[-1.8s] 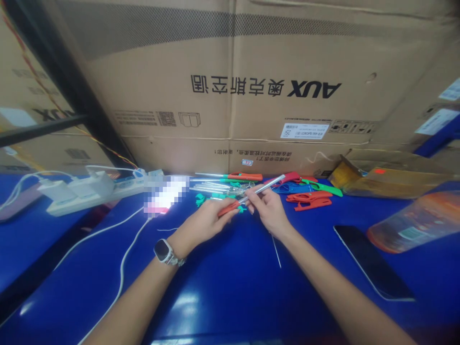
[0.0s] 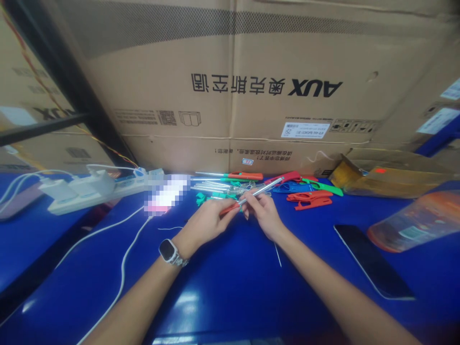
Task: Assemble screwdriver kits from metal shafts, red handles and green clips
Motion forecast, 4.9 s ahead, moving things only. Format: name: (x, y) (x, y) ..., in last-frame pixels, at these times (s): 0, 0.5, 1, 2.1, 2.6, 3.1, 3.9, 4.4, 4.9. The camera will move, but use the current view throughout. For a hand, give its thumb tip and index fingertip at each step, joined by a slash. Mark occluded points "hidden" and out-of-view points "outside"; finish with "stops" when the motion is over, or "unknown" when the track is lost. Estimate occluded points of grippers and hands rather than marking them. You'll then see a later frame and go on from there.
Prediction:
red-orange handle with metal shaft: (241, 202) (229, 197) (208, 197) (214, 195) (228, 205) (226, 206) stops
small green clip: hidden hidden hidden (239, 180) (269, 175) (265, 181) stops
left hand: (238, 209)/(237, 217) (234, 201)/(229, 212) (223, 190)/(214, 198) (219, 199)/(212, 210) (227, 211)/(222, 218) (226, 212)/(220, 220) (224, 207)/(222, 214) (225, 208)/(219, 217) (225, 209)/(218, 218)
right hand: (246, 193)/(243, 200) (250, 197)/(248, 204) (233, 206)/(232, 206) (233, 179)/(234, 182) (273, 169)/(264, 171) (263, 179)/(259, 182) (260, 184)/(253, 181) (259, 185)/(252, 182) (259, 186)/(251, 185)

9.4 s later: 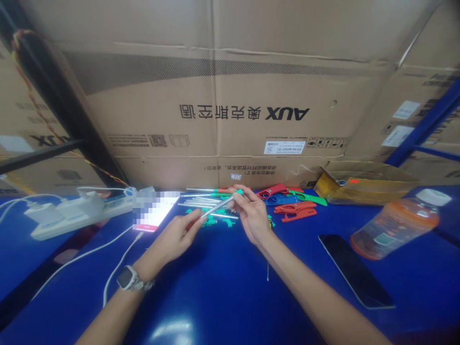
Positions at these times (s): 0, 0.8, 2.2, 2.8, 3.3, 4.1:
red-orange handle with metal shaft: (203, 217) (214, 215) (226, 210) (225, 213) (233, 210) (208, 220)
small green clip: (239, 193) (214, 213) hidden hidden hidden (191, 220)
left hand: (204, 220)/(197, 230) (214, 227)/(213, 212) (219, 224)/(221, 231) (223, 221)/(223, 230) (232, 228)/(229, 238) (204, 212)/(201, 217)
right hand: (235, 194)/(235, 186) (208, 217)/(213, 216) (225, 203)/(227, 210) (225, 200)/(229, 208) (229, 197)/(229, 206) (219, 229)/(229, 226)

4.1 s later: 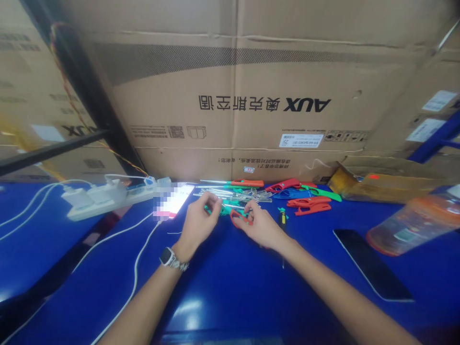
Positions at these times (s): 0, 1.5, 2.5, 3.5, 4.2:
red-orange handle with metal shaft: (224, 209) (220, 216) (222, 199) (220, 199) (217, 202)
small green clip: (208, 208) hidden (217, 194) (215, 193) (210, 196)
left hand: (221, 201)/(218, 205) (230, 229)/(233, 220) (234, 207)/(230, 197) (233, 207)/(228, 199) (227, 199)/(229, 202)
right hand: (234, 218)/(243, 216) (239, 225)/(237, 224) (241, 208)/(239, 222) (231, 225)/(232, 220) (240, 222)/(236, 226)

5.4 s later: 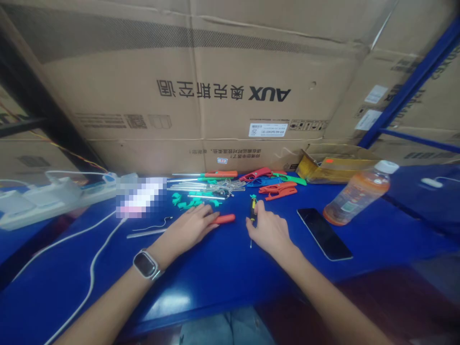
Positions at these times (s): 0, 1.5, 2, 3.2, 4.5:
red-orange handle with metal shaft: (185, 226) (189, 222) (189, 222) (189, 222) (199, 218)
black and yellow screwdriver: (254, 215) (191, 184) (221, 178) (226, 176) (220, 175)
left hand: (219, 224)/(222, 215) (176, 198)/(180, 198) (192, 208)/(194, 200) (202, 204)/(203, 210) (203, 206)/(204, 212)
right hand: (251, 218)/(255, 212) (182, 192)/(189, 190) (213, 183)/(218, 182) (217, 181)/(222, 182) (212, 180)/(218, 181)

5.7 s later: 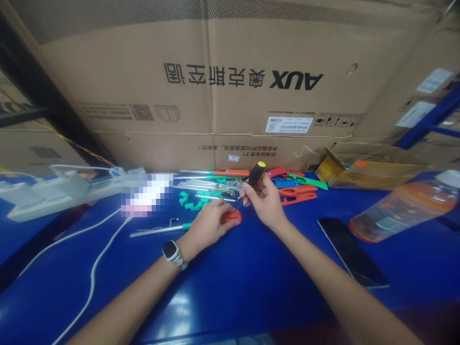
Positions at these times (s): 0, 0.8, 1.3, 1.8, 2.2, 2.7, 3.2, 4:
black and yellow screwdriver: (254, 177) (260, 186) (265, 185) (259, 182) (255, 181) (248, 182) (244, 180) (221, 264)
left hand: (240, 221)/(238, 215) (238, 222)/(235, 214) (236, 211)/(232, 213) (234, 210)/(233, 215) (237, 221)/(235, 214) (236, 223)/(232, 217) (236, 222)/(231, 216) (235, 219)/(231, 215)
right hand: (243, 187)/(248, 184) (247, 192)/(250, 193) (251, 188)/(253, 191) (245, 189)/(250, 188) (242, 191)/(248, 189) (236, 192)/(240, 188) (233, 192)/(238, 187) (239, 204)/(233, 207)

